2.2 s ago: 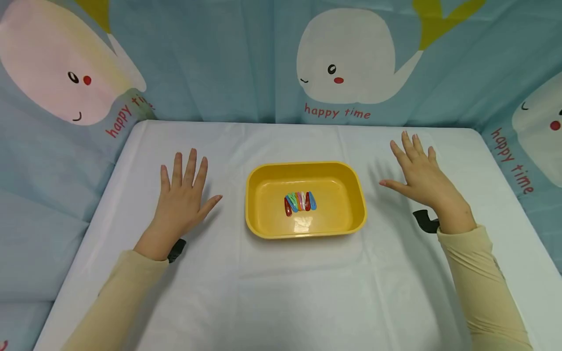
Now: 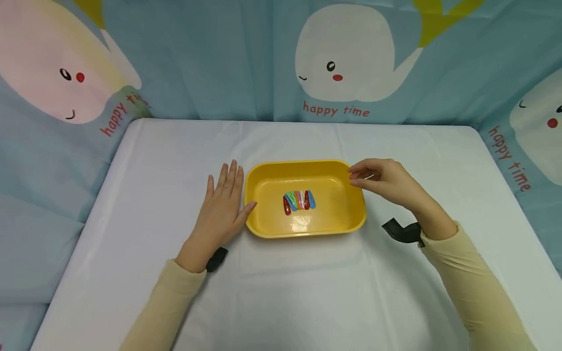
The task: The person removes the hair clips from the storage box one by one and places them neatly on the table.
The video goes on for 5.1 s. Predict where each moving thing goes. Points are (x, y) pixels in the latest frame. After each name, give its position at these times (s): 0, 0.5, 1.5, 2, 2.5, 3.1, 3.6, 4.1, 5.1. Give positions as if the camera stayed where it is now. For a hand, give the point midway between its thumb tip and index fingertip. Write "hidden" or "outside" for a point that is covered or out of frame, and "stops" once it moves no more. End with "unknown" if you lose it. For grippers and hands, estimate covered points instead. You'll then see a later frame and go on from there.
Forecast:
blue hair clip: (312, 200) (312, 200) (312, 200) (313, 200) (315, 194) (332, 185) (348, 180) (365, 175) (369, 179)
right hand: (346, 178) (318, 183) (308, 198) (309, 198) (311, 192) (330, 182) (346, 179) (363, 175) (368, 178)

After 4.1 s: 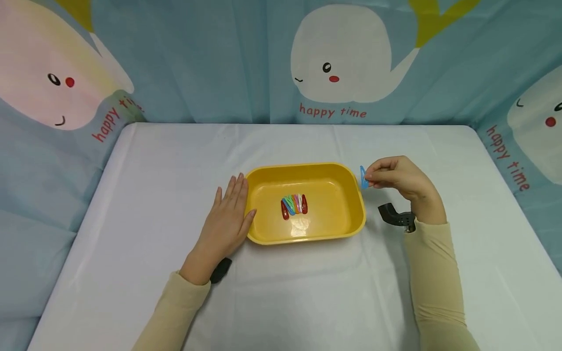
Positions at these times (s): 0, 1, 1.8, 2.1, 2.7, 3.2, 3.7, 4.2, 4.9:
right hand: (362, 177) (366, 180) (362, 180) (364, 180) (367, 177) (368, 174) (365, 170) (355, 173) (327, 174)

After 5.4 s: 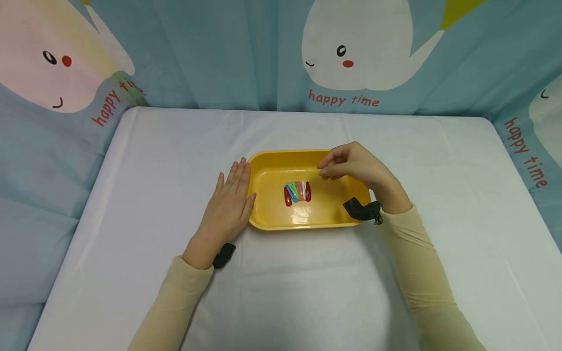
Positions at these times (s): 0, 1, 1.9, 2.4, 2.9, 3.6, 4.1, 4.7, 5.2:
red hair clip: (308, 192) (308, 192) (308, 192) (312, 192) (312, 190) (315, 183) (322, 182) (332, 179) (345, 176)
right hand: (317, 171) (308, 182) (306, 189) (307, 190) (306, 188) (311, 181) (318, 178) (329, 177) (342, 174)

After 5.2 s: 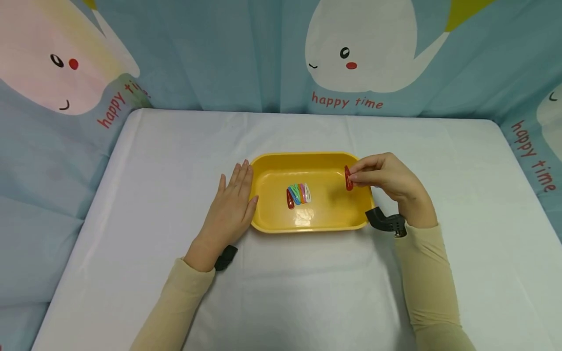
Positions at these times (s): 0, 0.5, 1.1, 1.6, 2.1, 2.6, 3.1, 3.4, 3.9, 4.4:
red hair clip: (348, 178) (364, 172) (378, 167) (385, 168) (385, 175) (381, 176) stops
right hand: (345, 177) (363, 170) (377, 164) (384, 165) (382, 172) (379, 175) stops

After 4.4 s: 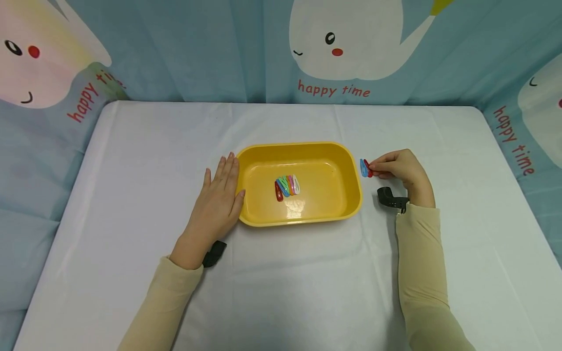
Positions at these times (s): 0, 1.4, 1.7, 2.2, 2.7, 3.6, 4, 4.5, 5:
right hand: (366, 166) (366, 167) (369, 165) (371, 164) (375, 153) (340, 153) (319, 161) (299, 167) (294, 174)

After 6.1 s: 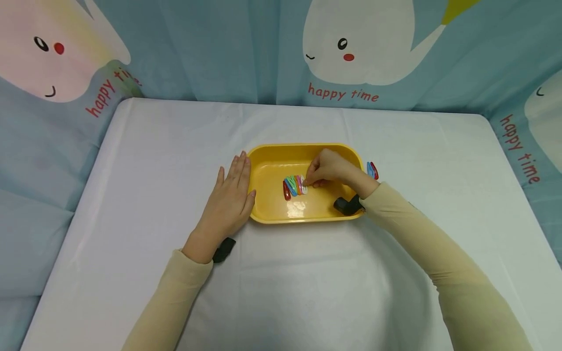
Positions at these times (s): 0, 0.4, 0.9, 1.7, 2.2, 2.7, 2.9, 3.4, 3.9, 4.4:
white hair clip: (304, 185) (306, 185) (307, 184) (309, 183) (310, 182) (315, 176) (319, 174) (336, 169) stops
right hand: (302, 183) (303, 185) (304, 185) (304, 185) (304, 181) (311, 175) (316, 174) (332, 171) stops

